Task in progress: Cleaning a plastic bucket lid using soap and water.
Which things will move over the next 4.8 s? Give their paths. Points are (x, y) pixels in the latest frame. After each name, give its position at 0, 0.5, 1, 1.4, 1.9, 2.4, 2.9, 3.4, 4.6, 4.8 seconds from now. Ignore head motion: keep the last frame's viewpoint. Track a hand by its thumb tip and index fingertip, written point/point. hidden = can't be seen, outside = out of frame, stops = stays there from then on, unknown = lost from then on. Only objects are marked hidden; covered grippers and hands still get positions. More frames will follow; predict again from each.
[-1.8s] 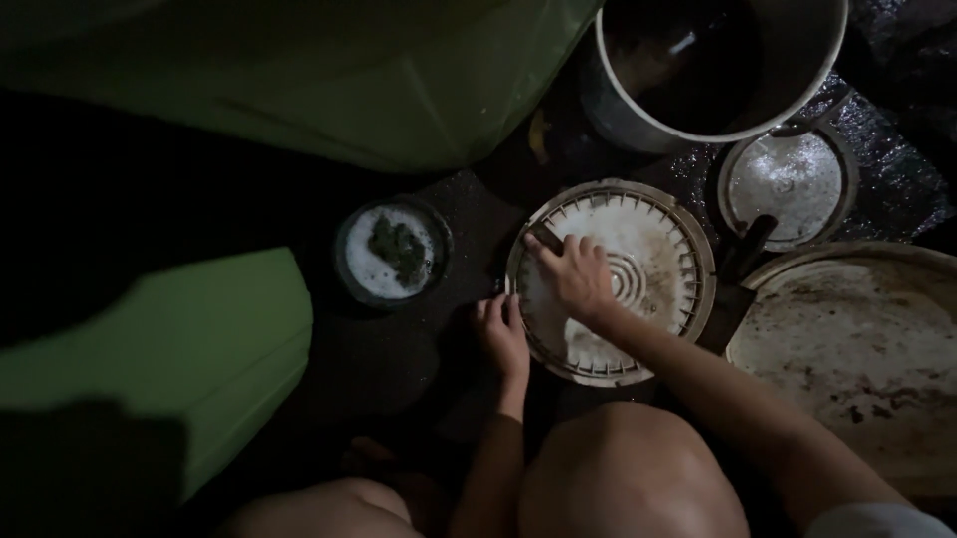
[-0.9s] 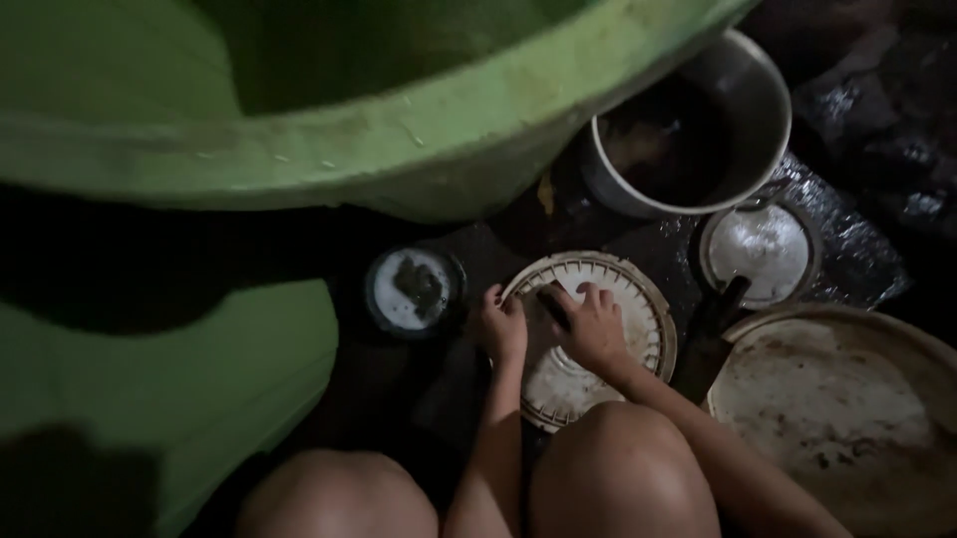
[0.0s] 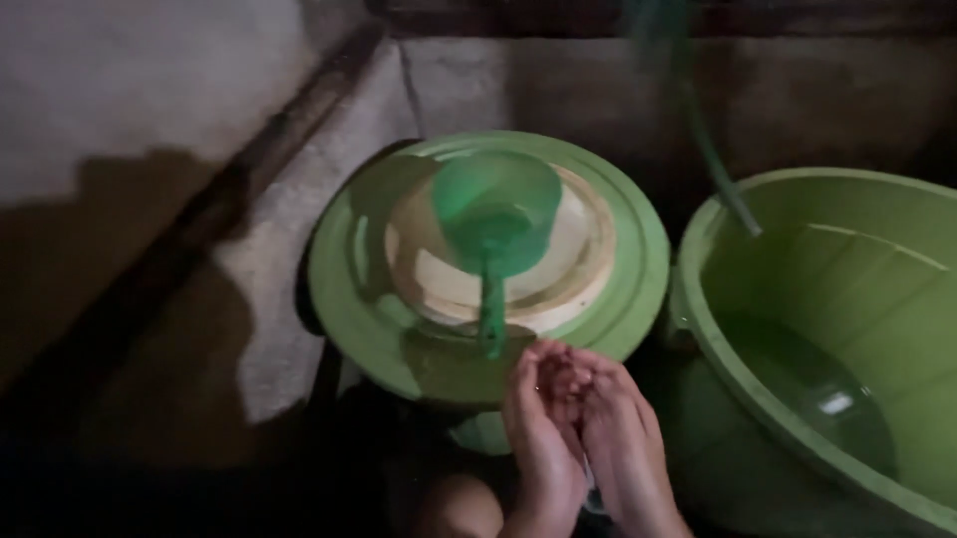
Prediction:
green plastic water dipper: (495, 224) (536, 244) outside outside outside outside outside outside outside outside
left hand: (524, 355)/(550, 343) (487, 326)/(513, 293) (770, 430)/(817, 442) outside outside outside outside outside outside outside
right hand: (606, 379)/(580, 355) (549, 304)/(535, 292) outside/(921, 481) outside outside outside outside outside outside outside

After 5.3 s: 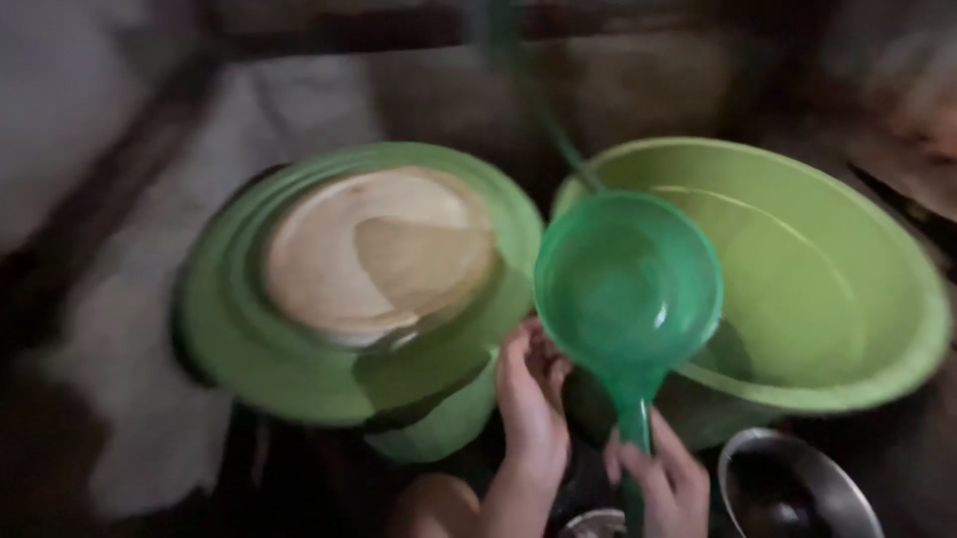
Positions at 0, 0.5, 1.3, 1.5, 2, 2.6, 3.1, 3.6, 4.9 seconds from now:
white ribbed bucket lid: (598, 526) (598, 526) (598, 526) (598, 526) (598, 526) outside outside outside outside
green plastic water dipper: (628, 296) (405, 215) (356, 206) (356, 206) hidden hidden hidden hidden hidden
dark rectangular scrubber: outside outside outside outside outside (718, 518) (685, 508) (700, 506) (738, 506)
left hand: (518, 331)/(540, 326) (371, 276)/(379, 254) (555, 381)/(574, 378) (678, 410)/(687, 420) (678, 490)/(685, 501) (617, 518)/(611, 516) stops
right hand: (623, 453)/(621, 400) (459, 282)/(452, 261) (651, 403)/(634, 372) (762, 455)/(744, 423) (727, 528)/(727, 518) outside/(691, 516) outside/(656, 508) (656, 535)/(663, 502) (682, 532)/(695, 496)

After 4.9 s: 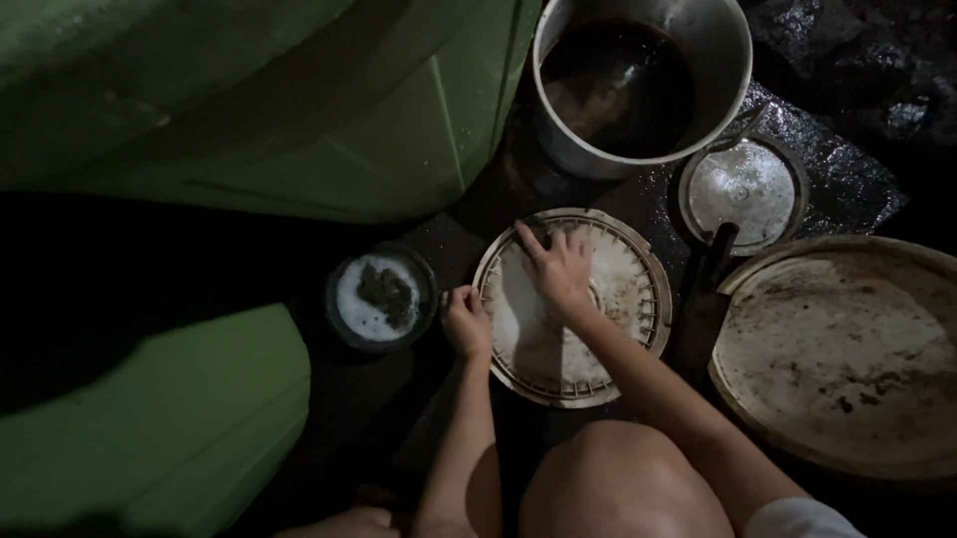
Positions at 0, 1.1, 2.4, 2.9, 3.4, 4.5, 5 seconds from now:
white ribbed bucket lid: (571, 308) (569, 296) (538, 331) (537, 328) (542, 328) (556, 323) (549, 335)
dark rectangular scrubber: (538, 236) (561, 222) (502, 288) (536, 251) (499, 295) (559, 249) (510, 284)
left hand: (474, 289)/(470, 291) (482, 305)/(477, 305) (478, 298)/(474, 285) (477, 300)/(475, 286) (477, 299)/(477, 287) (483, 318)/(482, 310) (476, 291)/(480, 306)
right hand: (525, 262)/(513, 224) (544, 237)/(548, 205) (505, 299)/(492, 268) (525, 274)/(513, 240) (507, 300)/(491, 274) (543, 263)/(548, 229) (523, 297)/(492, 272)

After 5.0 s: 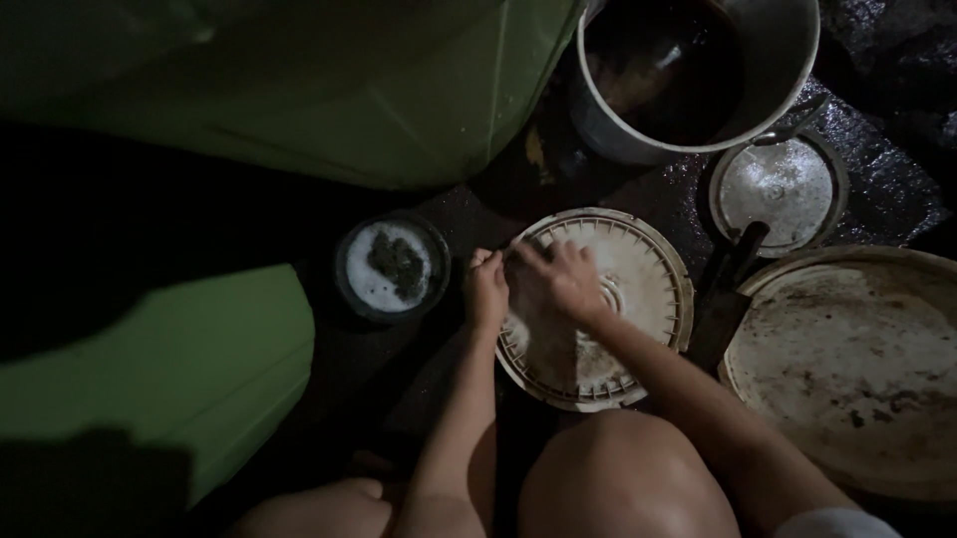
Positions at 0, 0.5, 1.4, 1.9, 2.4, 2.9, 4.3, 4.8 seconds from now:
dark rectangular scrubber: (534, 254) (564, 240) (570, 230) (549, 246) (529, 260) (571, 225) (542, 239) (581, 232)
left hand: (494, 257)/(496, 272) (496, 258)/(501, 269) (497, 292)/(494, 280) (502, 274)/(505, 265) (500, 267)/(501, 256) (497, 299)/(493, 295) (481, 268)/(478, 275) (482, 304)/(479, 295)
right hand: (544, 268)/(517, 239) (550, 259)/(549, 221) (558, 250)/(557, 211) (552, 264)/(531, 230) (546, 274)/(520, 246) (557, 241)/(554, 205) (545, 254)/(528, 219) (563, 248)/(566, 210)

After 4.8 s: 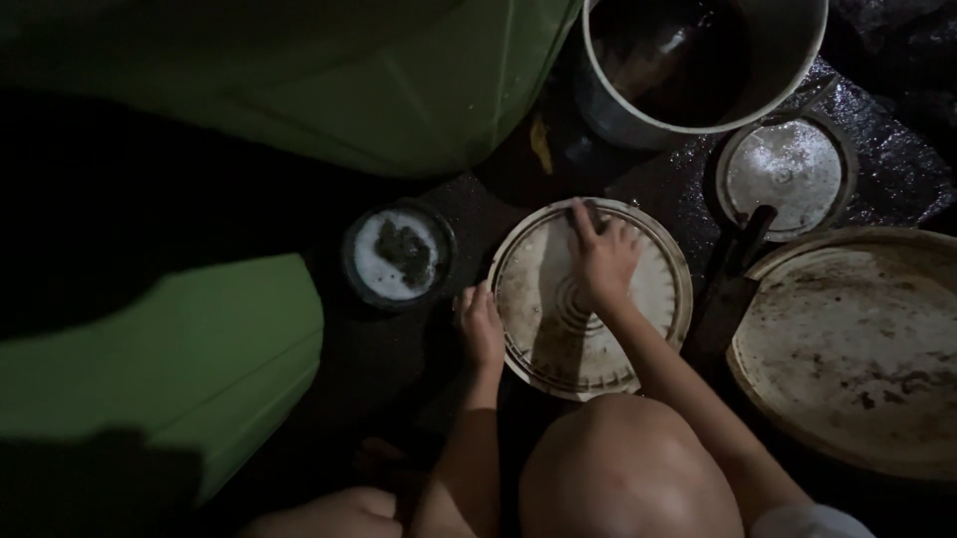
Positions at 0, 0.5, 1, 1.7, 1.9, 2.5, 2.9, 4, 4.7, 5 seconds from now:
dark rectangular scrubber: (589, 221) (547, 238) (560, 232) (567, 230) (579, 230) (559, 240) (515, 276) (564, 227) (519, 271) (559, 244)
left hand: (489, 293)/(485, 285) (500, 264)/(502, 255) (502, 265)/(501, 260) (496, 283)/(494, 276) (497, 292)/(495, 281) (492, 286)/(492, 269) (488, 280)/(489, 268) (479, 280)/(486, 293) (482, 262)/(486, 279) (488, 268)/(487, 266)
right hand: (570, 238)/(574, 199) (553, 256)/(537, 222) (547, 249)/(538, 217) (553, 250)/(545, 216) (562, 251)/(562, 213) (552, 270)/(541, 227) (515, 283)/(506, 250) (567, 246)/(550, 208) (537, 285)/(516, 259) (563, 274)/(556, 252)

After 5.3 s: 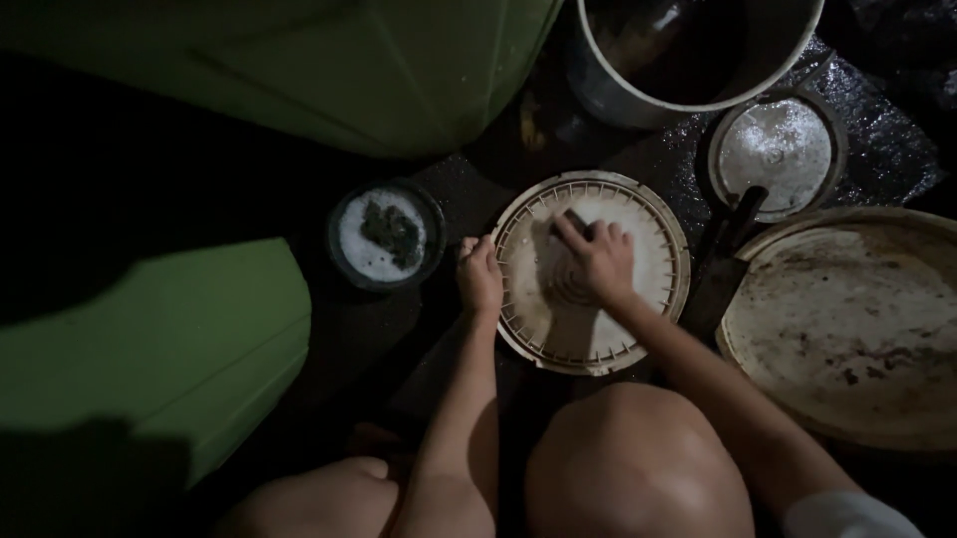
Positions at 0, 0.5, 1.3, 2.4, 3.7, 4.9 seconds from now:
white ribbed bucket lid: (591, 272) (589, 274) (603, 265) (588, 295) (619, 269) (693, 246)
dark rectangular scrubber: (573, 227) (522, 275) (524, 234) (544, 224) (643, 249) (664, 254)
left hand: (491, 244)/(489, 242) (479, 257)/(487, 258) (497, 253)/(495, 235) (502, 230)/(506, 216) (544, 205)/(534, 209) (693, 208)/(666, 188)
right hand: (572, 262)/(555, 232) (532, 289)/(505, 264) (518, 256)/(503, 224) (536, 240)/(531, 209) (640, 258)/(655, 226) (655, 260)/(685, 223)

